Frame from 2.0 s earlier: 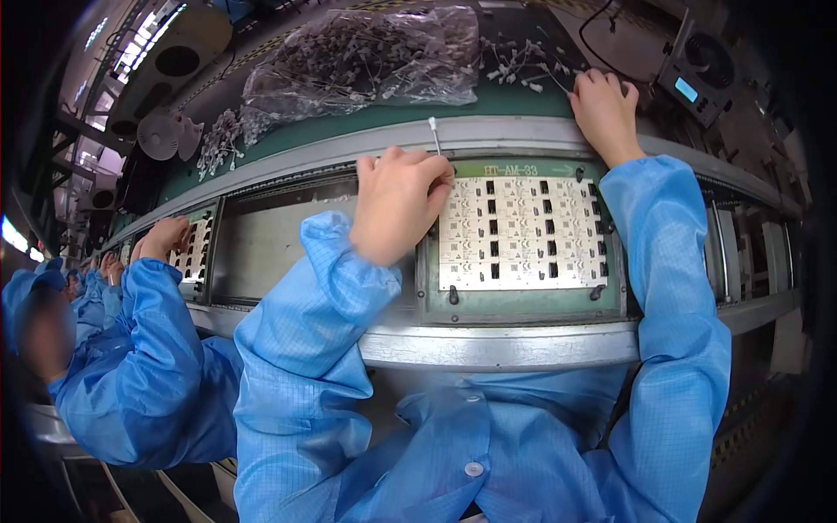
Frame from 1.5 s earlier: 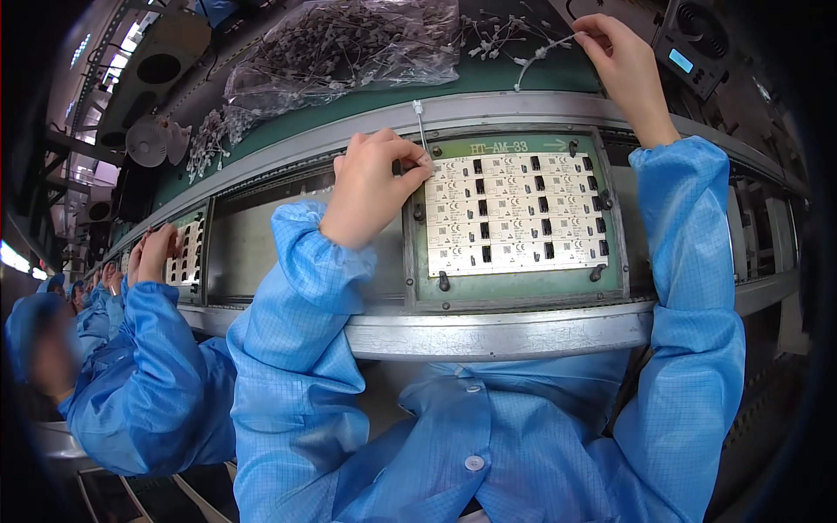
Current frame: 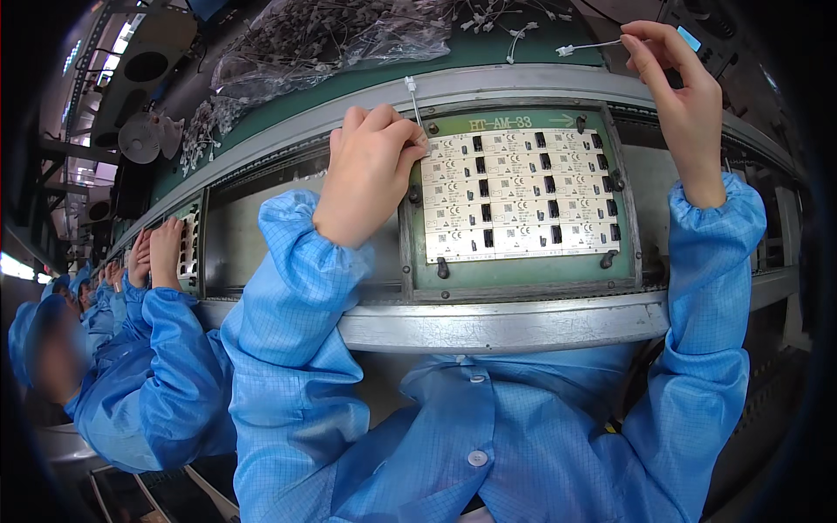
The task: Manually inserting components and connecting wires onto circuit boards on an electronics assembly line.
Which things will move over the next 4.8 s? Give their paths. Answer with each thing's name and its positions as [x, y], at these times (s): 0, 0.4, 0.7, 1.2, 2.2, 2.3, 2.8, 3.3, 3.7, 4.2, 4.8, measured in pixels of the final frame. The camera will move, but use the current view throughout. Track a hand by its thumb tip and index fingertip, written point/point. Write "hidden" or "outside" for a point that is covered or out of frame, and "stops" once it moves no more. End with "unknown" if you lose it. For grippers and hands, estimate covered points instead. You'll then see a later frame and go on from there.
short wire with white connectors: [416, 110] [420, 111] [427, 114] hidden hidden hidden hidden hidden hidden [394, 110] [394, 110]
short wire with white connectors: [592, 46] [595, 46] [586, 60] [558, 88] [534, 108] [525, 106] [519, 94] stops
short wire with white connectors: hidden hidden hidden hidden [480, 93] [474, 98] [414, 108] [412, 108] [410, 109] [424, 106] [418, 102]
short wire with white connectors: hidden hidden hidden hidden hidden hidden hidden [550, 39] [541, 42] [566, 38] [548, 74]
left hand: [419, 149]/[417, 146] [422, 155]/[419, 152] [427, 175]/[424, 169] [497, 63]/[488, 53] [437, 121]/[427, 109] [431, 119]/[421, 107] [409, 117]/[408, 107] [416, 128]/[410, 117] [402, 127]/[408, 109] stops
right hand: [634, 49]/[628, 33] [631, 51]/[625, 34] [628, 74]/[617, 55] [559, 114]/[561, 107] [572, 140]/[576, 138] [573, 146]/[573, 144] [529, 30]/[526, 18] [591, 53]/[561, 32] [566, 48]/[545, 37] [549, 6]/[551, 1] [587, 52]/[582, 30]

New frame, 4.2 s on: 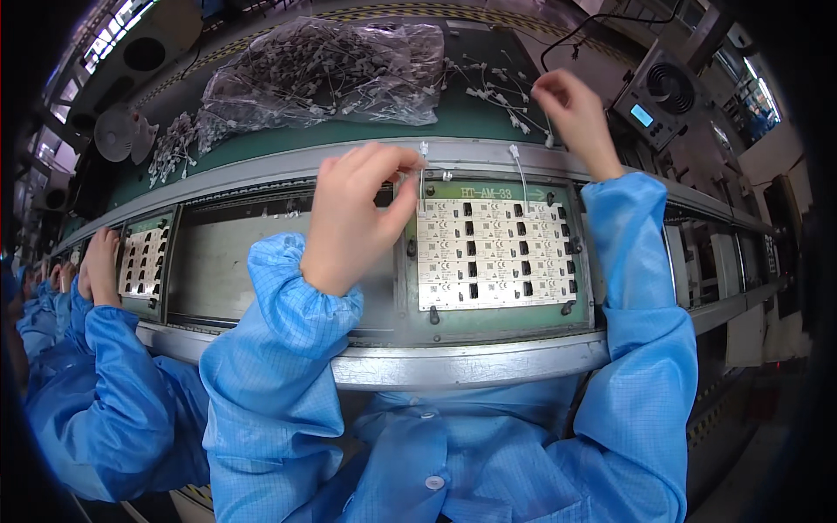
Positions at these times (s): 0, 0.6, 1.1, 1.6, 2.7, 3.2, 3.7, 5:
short wire with white connectors: [434, 170] [428, 166] [439, 173] [434, 178] [431, 186] [429, 190] [428, 193] [433, 188]
short wire with white connectors: [545, 120] [536, 156] [472, 178] [463, 175] [461, 174] [463, 173] [471, 178] [471, 178]
left hand: [411, 182]/[418, 168] [408, 181]/[417, 173] [413, 183]/[421, 170] [421, 190]/[427, 178] [425, 191]/[423, 184] [420, 187]/[418, 181] [424, 235]/[424, 230] [422, 220]/[421, 207]
right hand: [539, 91]/[540, 86] [571, 142]/[571, 124] [507, 200]/[508, 195] [497, 210]/[494, 206] [490, 212]/[491, 207] [492, 216]/[492, 212] [546, 135]/[548, 127] [592, 103]/[596, 102]

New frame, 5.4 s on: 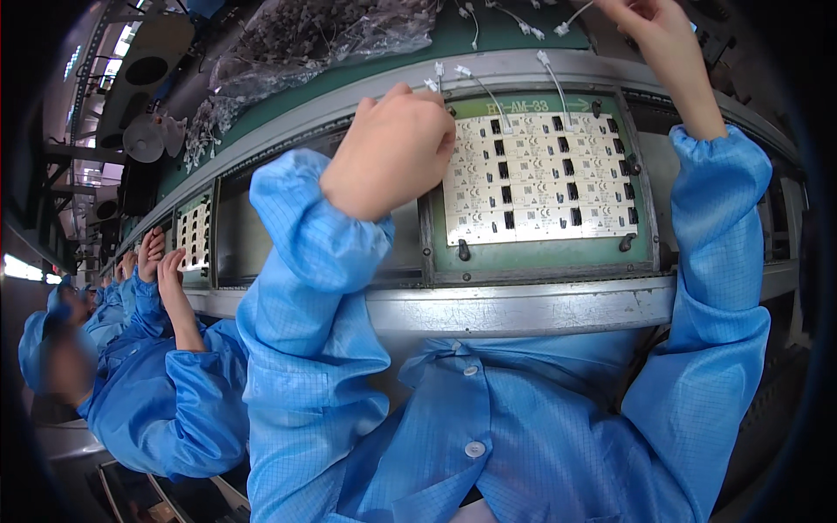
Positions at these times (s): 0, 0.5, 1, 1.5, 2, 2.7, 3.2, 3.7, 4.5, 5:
short wire with white connectors: [437, 97] [442, 124] stops
short wire with white connectors: [579, 13] [564, 50] [510, 42] [494, 106] [498, 112] stops
short wire with white connectors: hidden hidden hidden [446, 5] [408, 57] [434, 77] [373, 78] [394, 78] [444, 127] [447, 131]
short wire with white connectors: hidden hidden hidden hidden hidden hidden [495, 1] [507, 10] [578, 48] [585, 92]
left hand: [437, 147]/[439, 149] [446, 156]/[438, 149] [461, 53]/[473, 43] [447, 21]/[439, 7] [428, 96]/[432, 75] [441, 111]/[440, 94] [405, 106]/[398, 105] [412, 129]/[410, 115] [437, 180]/[440, 168] [435, 184]/[434, 174]
right hand: [601, 3]/outside [593, 56]/[580, 38] [562, 80]/[559, 66] [532, 145]/[528, 138] [540, 147]/[539, 137] [553, 153]/[549, 148] [525, 9]/[519, 6] outside [624, 86]/[609, 75] [635, 80]/[608, 56]

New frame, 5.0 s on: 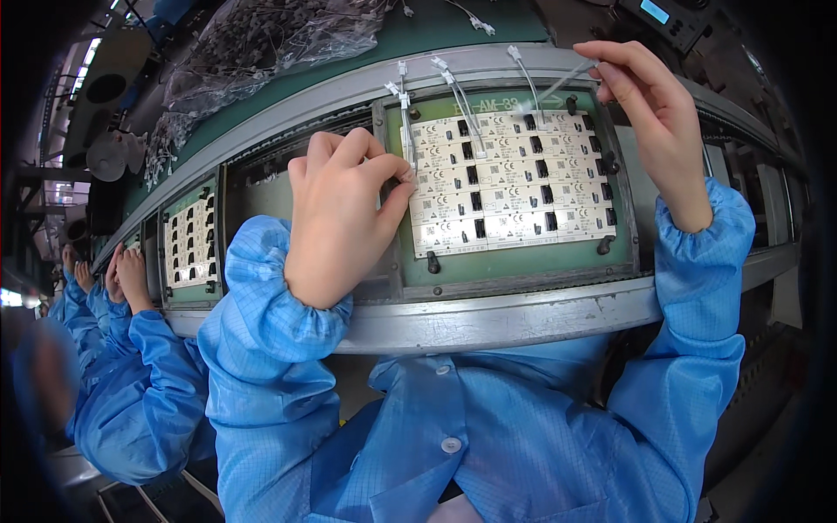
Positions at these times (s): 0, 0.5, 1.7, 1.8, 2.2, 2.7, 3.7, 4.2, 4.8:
short wire with white connectors: [409, 136] [410, 143] [407, 153] stops
short wire with white connectors: [555, 86] [573, 70] [541, 81] [551, 73] [544, 94] [551, 100] stops
short wire with white connectors: hidden hidden outside outside [418, 92] [391, 112] [385, 107] [349, 59] [386, 94]
left hand: [401, 190]/[399, 181] [416, 230]/[410, 207] outside outside [375, 95]/[371, 84] [367, 100]/[367, 95] [387, 137]/[393, 114] [359, 139]/[354, 133] [393, 163]/[383, 156]
right hand: [608, 72]/[579, 48] [618, 63]/[587, 40] [560, 98]/[559, 88] [582, 76]/[580, 67] [564, 131]/[564, 122] [574, 144]/[577, 137] [585, 165]/[570, 150] [487, 3]/outside outside

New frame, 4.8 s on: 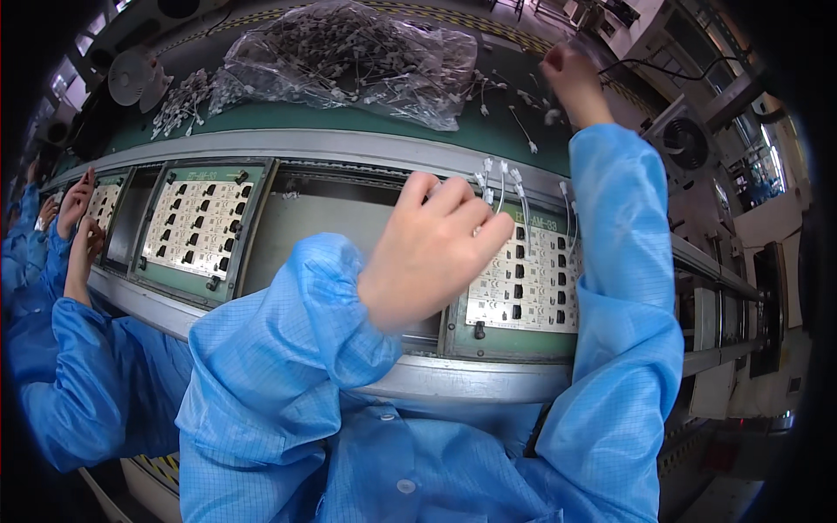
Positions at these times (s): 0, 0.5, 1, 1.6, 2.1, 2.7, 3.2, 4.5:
short wire with white connectors: [502, 190] [500, 196] [489, 238] [495, 247] [492, 248] [492, 251] [496, 250] [482, 252]
short wire with white connectors: [539, 81] [583, 95] [605, 168] hidden hidden hidden hidden [545, 230]
left hand: [477, 242]/[483, 235] [473, 241]/[478, 236] [467, 271]/[474, 266] [453, 283]/[458, 275] [451, 285]/[460, 276] [451, 286]/[461, 276] [455, 286]/[466, 279] [497, 98]/[507, 95]
right hand: [538, 62]/[545, 57] [628, 98]/[620, 91] [629, 162]/[627, 165] [629, 164]/[627, 167] [624, 164]/[622, 167] [627, 162]/[625, 165] [629, 162]/[627, 166] [541, 264]/[544, 258]

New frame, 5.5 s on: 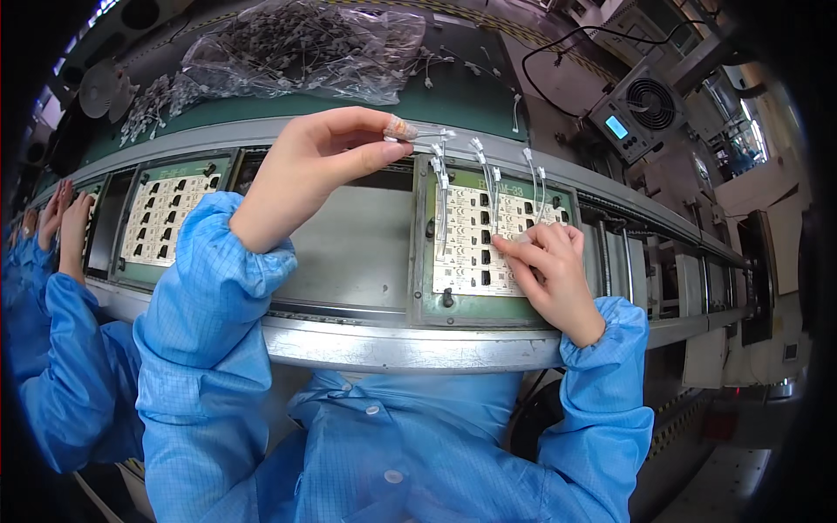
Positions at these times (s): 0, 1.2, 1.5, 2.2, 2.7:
short wire with white connectors: [422, 136] [428, 166] [419, 153] [452, 147] [435, 231]
left hand: [395, 149]/[404, 139] [404, 169]/[418, 152] [396, 163]/[410, 145] [414, 194]/[432, 177] [412, 283]/[433, 271]
right hand: [511, 262]/[503, 248] [517, 246]/[514, 242] [552, 248]/[547, 214] [597, 219]/[591, 202] [550, 129]/[542, 126]

